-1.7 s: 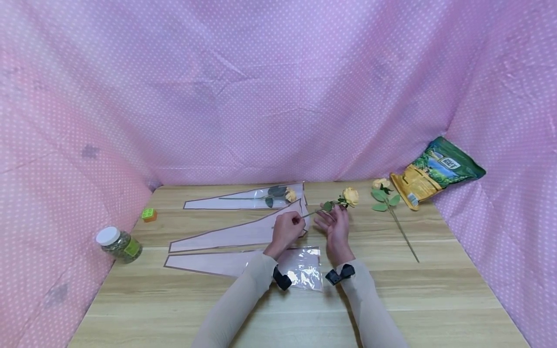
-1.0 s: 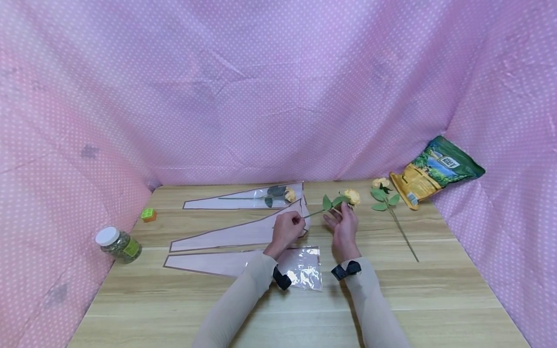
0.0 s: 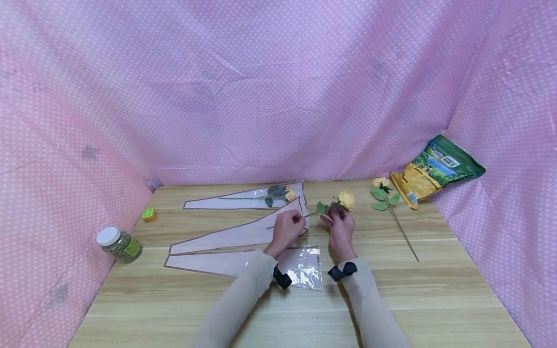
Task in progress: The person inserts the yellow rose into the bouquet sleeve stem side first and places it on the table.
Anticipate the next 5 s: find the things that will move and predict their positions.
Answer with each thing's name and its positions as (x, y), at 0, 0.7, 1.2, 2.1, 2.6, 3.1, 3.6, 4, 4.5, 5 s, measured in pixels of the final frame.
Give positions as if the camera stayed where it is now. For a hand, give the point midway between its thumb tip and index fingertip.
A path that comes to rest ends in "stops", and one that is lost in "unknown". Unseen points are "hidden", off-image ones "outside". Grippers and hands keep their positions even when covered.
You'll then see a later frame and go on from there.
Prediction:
yellow rose with green stem: (320, 212) (316, 213) (312, 213) (309, 214) (309, 213) (307, 214) (307, 213) stops
left hand: (302, 223) (302, 221) (303, 219) (303, 218) (303, 218) (304, 218) (303, 217) (304, 217) (305, 217) (296, 210)
right hand: (331, 206) (324, 206) (319, 206) (321, 211) (330, 204) (327, 203) (321, 204) stops

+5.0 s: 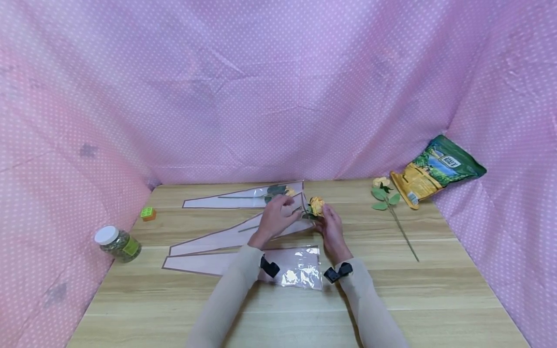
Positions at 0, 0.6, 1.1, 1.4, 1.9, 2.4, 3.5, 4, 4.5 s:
yellow rose with green stem: (303, 214) (296, 216) (296, 215) (294, 215) (294, 215) (294, 216) (293, 216) stops
left hand: (296, 209) (285, 220) (285, 221) (291, 221) (295, 218) stops
right hand: (321, 206) (322, 206) (322, 206) (320, 206) (319, 207) (317, 208) (313, 215) (312, 212) (307, 214)

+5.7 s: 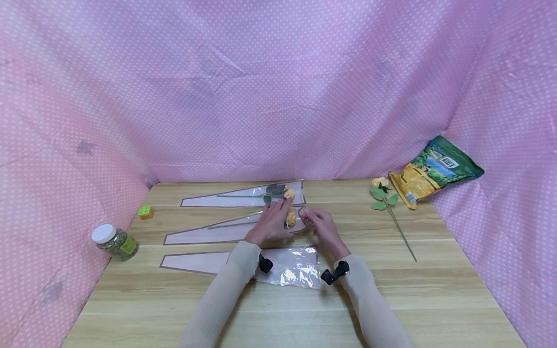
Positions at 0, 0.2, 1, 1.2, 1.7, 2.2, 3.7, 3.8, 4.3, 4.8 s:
yellow rose with green stem: (288, 220) (270, 223) stops
left hand: (292, 218) (292, 219) (278, 223) (277, 223) (278, 224) (278, 223) (263, 230) (262, 235) (268, 264) (272, 267)
right hand: (302, 215) (299, 215) (303, 232) (303, 234) (303, 219) (302, 210) (324, 226) (324, 231) (315, 256) (311, 268)

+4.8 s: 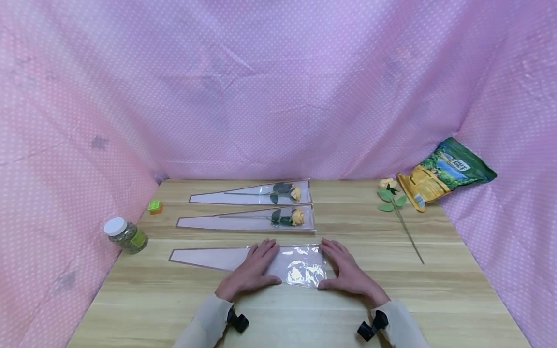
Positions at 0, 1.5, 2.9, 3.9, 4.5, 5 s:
left hand: (278, 265) (278, 266) (295, 265) (297, 264) (298, 262) (296, 257)
right hand: (317, 267) (330, 242) (308, 240) (306, 246) (301, 251) (309, 255)

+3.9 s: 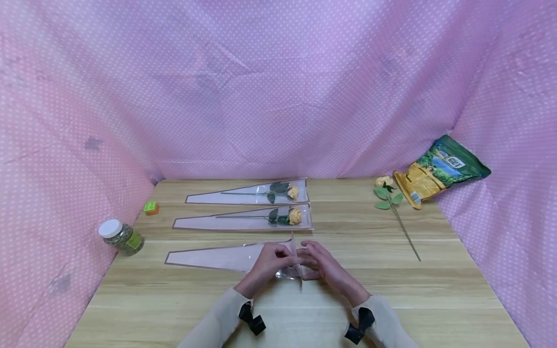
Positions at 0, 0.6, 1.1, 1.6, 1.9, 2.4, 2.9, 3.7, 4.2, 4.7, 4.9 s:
right hand: (304, 245) (299, 250) (306, 254) (308, 255) (307, 253) (326, 236) (378, 209) (400, 212) (399, 220) (395, 222) (394, 221)

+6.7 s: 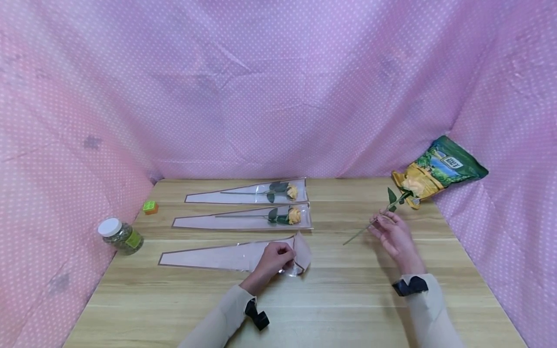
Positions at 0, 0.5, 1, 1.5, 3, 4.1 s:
yellow rose with green stem: (386, 211) (375, 213) (367, 222) (362, 230) (354, 234) (337, 239)
right hand: (379, 216) (364, 220) (353, 228) (345, 236) (335, 240) (319, 244)

